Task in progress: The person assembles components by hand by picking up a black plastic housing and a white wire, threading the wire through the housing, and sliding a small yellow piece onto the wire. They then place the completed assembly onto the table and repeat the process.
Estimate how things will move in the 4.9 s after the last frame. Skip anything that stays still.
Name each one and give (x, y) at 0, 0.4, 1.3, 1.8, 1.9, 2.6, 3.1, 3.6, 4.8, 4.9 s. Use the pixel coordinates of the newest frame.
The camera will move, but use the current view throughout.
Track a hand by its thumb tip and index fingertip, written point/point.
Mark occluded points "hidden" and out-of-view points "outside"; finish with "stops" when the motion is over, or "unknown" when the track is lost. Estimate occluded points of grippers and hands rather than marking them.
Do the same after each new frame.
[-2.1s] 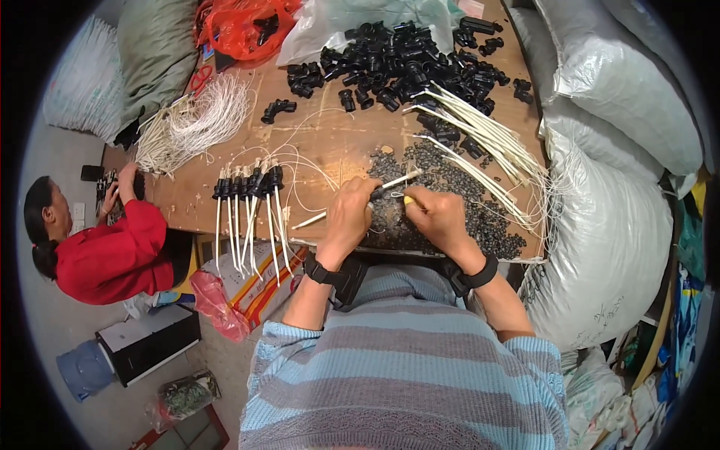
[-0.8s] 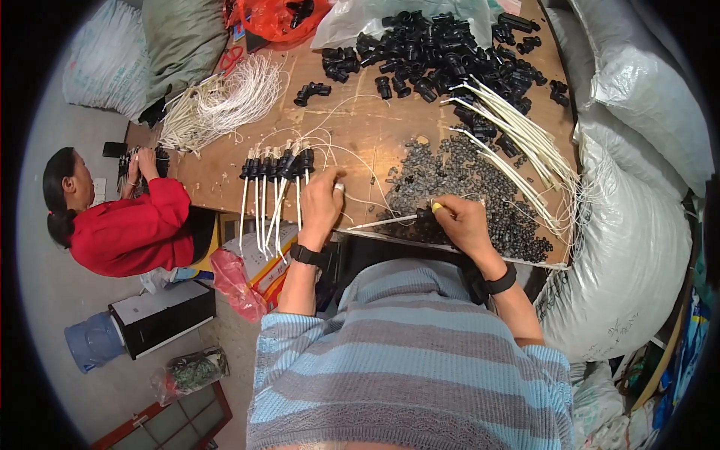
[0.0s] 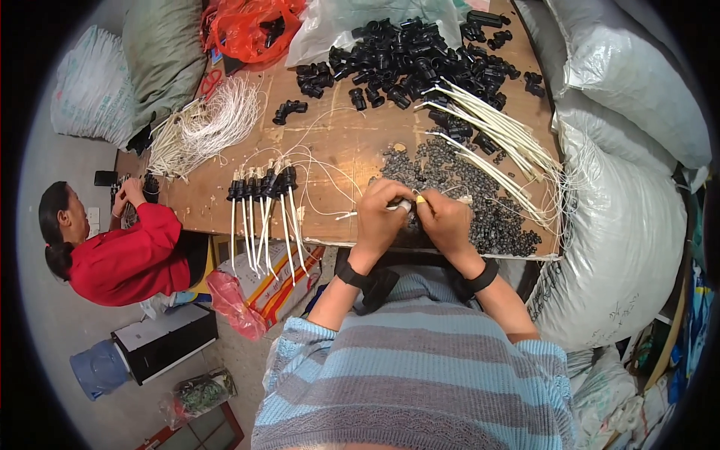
black housing with white wire stem: (409, 208) (402, 207) (405, 207) (396, 212) (396, 214) (406, 232) (388, 228) (256, 186) (286, 175) (286, 175)
left hand: (403, 200)/(409, 195) (393, 198)/(398, 192) (397, 215)/(405, 199) (392, 217)/(398, 202) (392, 219)/(398, 204) (400, 238)/(410, 223) (381, 230)/(390, 218) (266, 182)/(254, 167) (353, 175)/(369, 146) (351, 180)/(370, 154)
right hand: (419, 199)/(423, 202) (412, 209)/(417, 206) (433, 212)/(413, 200) (422, 219)/(407, 204) (424, 223)/(407, 207) (417, 237)/(422, 238) (399, 231)/(412, 226) (390, 213)/(380, 192) (461, 195)/(458, 189) (460, 204)/(456, 197)

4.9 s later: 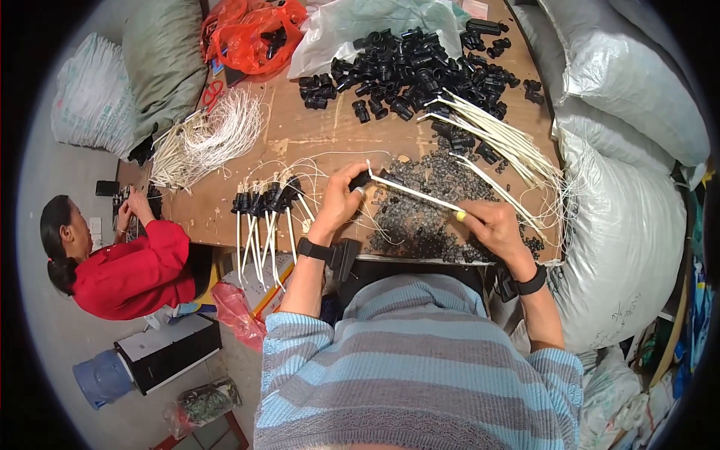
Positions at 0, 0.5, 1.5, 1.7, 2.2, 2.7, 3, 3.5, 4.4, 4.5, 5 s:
black plastic housing: (360, 180) (372, 188) (396, 204) (394, 208) (410, 217) (405, 221) (400, 222) (404, 224) (411, 230) stops
white stem with thin wire: (417, 195) (436, 209) (390, 213) (373, 220) (382, 226) (391, 227) (393, 221) (390, 228) (399, 238) (392, 239) (397, 232)
left hand: (356, 192)/(374, 166) (407, 216)/(426, 200) (403, 214)/(404, 203) (385, 218)/(395, 198) (394, 228)/(409, 203) (403, 228)/(406, 201) (404, 224)/(405, 210) (398, 223)/(400, 218) (376, 220)/(380, 212) (397, 220)/(402, 214) (402, 217)/(409, 205)
right hand: (464, 215)/(460, 207) (446, 213)/(443, 202) (426, 220)/(421, 216) (432, 212)/(425, 205) (425, 219)/(419, 209) (421, 225)/(417, 215) (424, 225)/(421, 221) (419, 228)/(416, 216) (420, 216)/(420, 214) (417, 212)/(420, 215) (419, 219)/(425, 225)

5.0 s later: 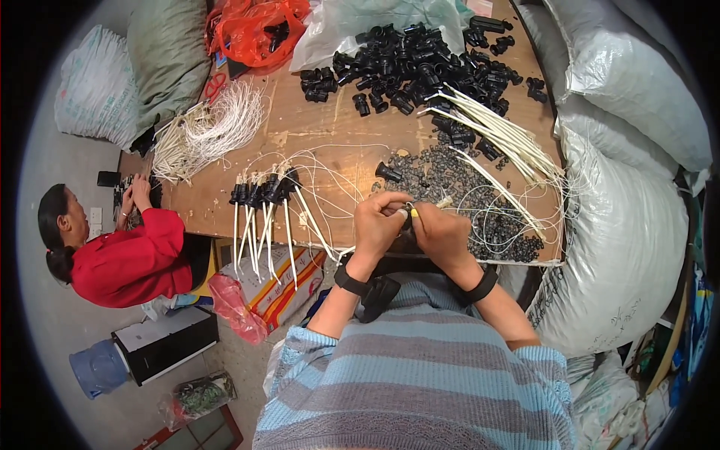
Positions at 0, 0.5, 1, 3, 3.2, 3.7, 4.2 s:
black plastic housing: (407, 219) (416, 220) (399, 200) (411, 221) (412, 222) (404, 232) (415, 222)
white stem with thin wire: (394, 226) (388, 231) (386, 223) (373, 222) (372, 223) (376, 236) (397, 227)
left hand: (399, 211)/(407, 199) (410, 224)/(420, 201) (403, 215)/(408, 203) (392, 224)/(412, 199) (393, 227)/(414, 200) (394, 223)/(401, 214) (352, 205)/(356, 189)
right hand: (416, 213)/(423, 220) (428, 211)/(423, 204) (428, 216)/(421, 210) (425, 223)/(423, 217) (422, 223)/(419, 216) (414, 228)/(408, 215) (427, 216)/(423, 212)

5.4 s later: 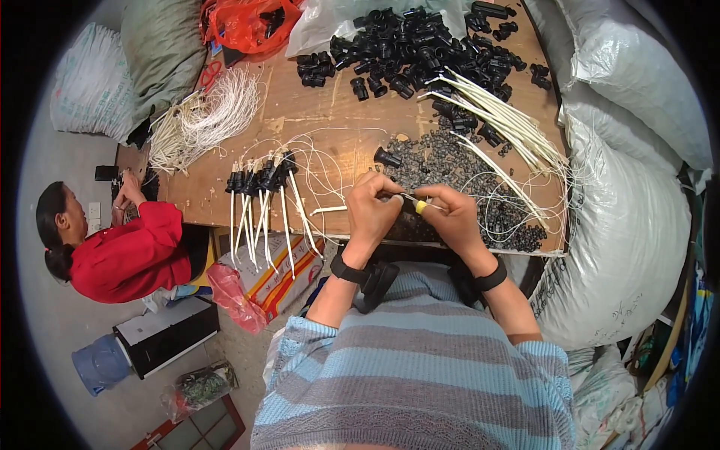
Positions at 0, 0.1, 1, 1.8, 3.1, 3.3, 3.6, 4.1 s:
black plastic housing: (403, 204) (406, 202) (408, 214) (398, 230) (244, 181) (238, 183) (238, 176) (228, 180)
white stem with thin wire: (380, 205) (380, 206) (368, 220) (358, 232) (239, 211) (239, 208) (243, 202) (232, 214)
left hand: (392, 198)/(396, 189) (399, 197)/(408, 181) (401, 221)/(410, 203) (391, 234)/(398, 222) (246, 193)/(234, 173) (246, 202)/(228, 181) (259, 200)/(232, 178) (305, 170)/(304, 136)
right hand: (423, 203)/(417, 190) (428, 202)/(422, 192) (421, 214)/(417, 201) (410, 236)/(421, 227) (316, 167)/(318, 150) (326, 166)/(334, 152) (295, 204)/(311, 202) (318, 214)/(319, 207)

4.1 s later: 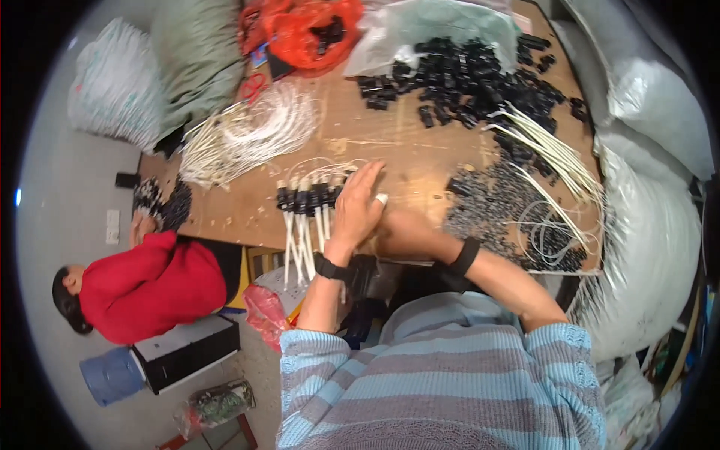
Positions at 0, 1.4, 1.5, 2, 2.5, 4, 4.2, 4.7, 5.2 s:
black plastic housing: (459, 188) (466, 203) (461, 203) (452, 209) (456, 209) (460, 220) (469, 222) (472, 229) (478, 233)
white stem with thin wire: (540, 193) (540, 192) (530, 201) (500, 211) (508, 212) (443, 228) (453, 228) (467, 232) (469, 237)
left hand: (375, 194)/(376, 159) (460, 213)/(470, 197) (457, 213)/(467, 196) (443, 214)/(452, 193) (440, 210)/(460, 198) (445, 229)/(459, 210) (452, 234)/(466, 214) (460, 234)/(470, 214) (428, 201)/(437, 183)
right hand: (382, 239)/(381, 231) (559, 217)/(559, 213) (555, 215)/(556, 209) (522, 233)/(514, 220) (536, 221)/(534, 193) (491, 222)/(487, 216) (487, 228)/(484, 221) (482, 232)/(480, 222) (486, 223)/(481, 220)

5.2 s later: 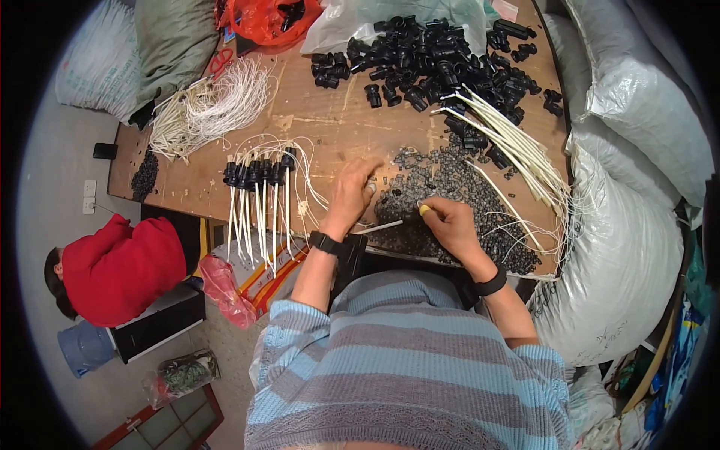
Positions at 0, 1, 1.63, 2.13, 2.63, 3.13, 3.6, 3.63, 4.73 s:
black plastic housing: (414, 219) (411, 205) (396, 205) (410, 210) (412, 216) (409, 221) (406, 220) (407, 220) (417, 248)
white stem with thin wire: (399, 223) (405, 203) (393, 211) (395, 215) (387, 220) (389, 229) (387, 228) (387, 228) (387, 245)
left hand: (367, 182)/(378, 165) (408, 206)/(415, 191) (399, 205)/(405, 191) (405, 219)/(415, 198) (404, 219)/(414, 199) (403, 226)/(412, 208) (403, 228)/(411, 211) (403, 229)/(411, 212) (408, 252)/(416, 239)
right hand: (425, 210)/(421, 206) (424, 206)/(424, 202) (424, 212)/(421, 202) (435, 223)/(421, 204) (436, 219)/(421, 205) (427, 225)/(417, 209) (436, 231)/(420, 209) (437, 232)/(420, 211) (423, 253)/(427, 254)

